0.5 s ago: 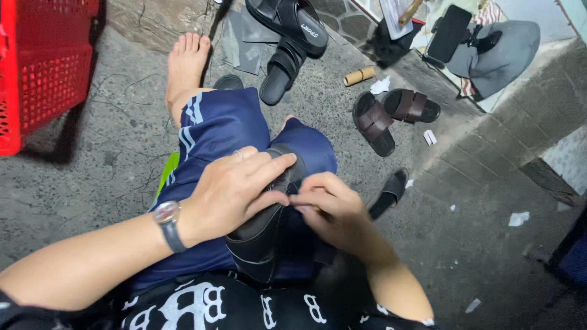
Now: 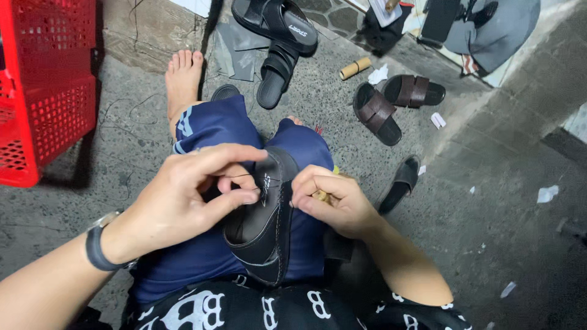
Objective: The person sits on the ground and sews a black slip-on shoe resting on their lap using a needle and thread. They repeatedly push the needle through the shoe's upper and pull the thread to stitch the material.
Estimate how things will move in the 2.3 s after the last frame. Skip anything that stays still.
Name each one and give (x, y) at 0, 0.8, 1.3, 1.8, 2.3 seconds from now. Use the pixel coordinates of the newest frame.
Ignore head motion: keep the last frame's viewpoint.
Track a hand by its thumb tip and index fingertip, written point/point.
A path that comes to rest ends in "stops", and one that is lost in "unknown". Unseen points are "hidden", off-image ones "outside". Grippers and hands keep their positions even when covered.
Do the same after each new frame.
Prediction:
wooden-handled sewing awl: (320, 195) (324, 195) (538, 186) (304, 190) hidden
black thread: (249, 178) (295, 191) (562, 168) hidden hidden
left hand: (258, 196)/(268, 162) (260, 233)/(273, 186) (100, 107)/(70, 112) (252, 147)/(255, 169) (140, 97)/(126, 79)
right hand: (295, 201)/(291, 204) (300, 195)/(291, 195) (575, 170)/(573, 188) (305, 177)/(284, 162) (315, 178)/(296, 170)

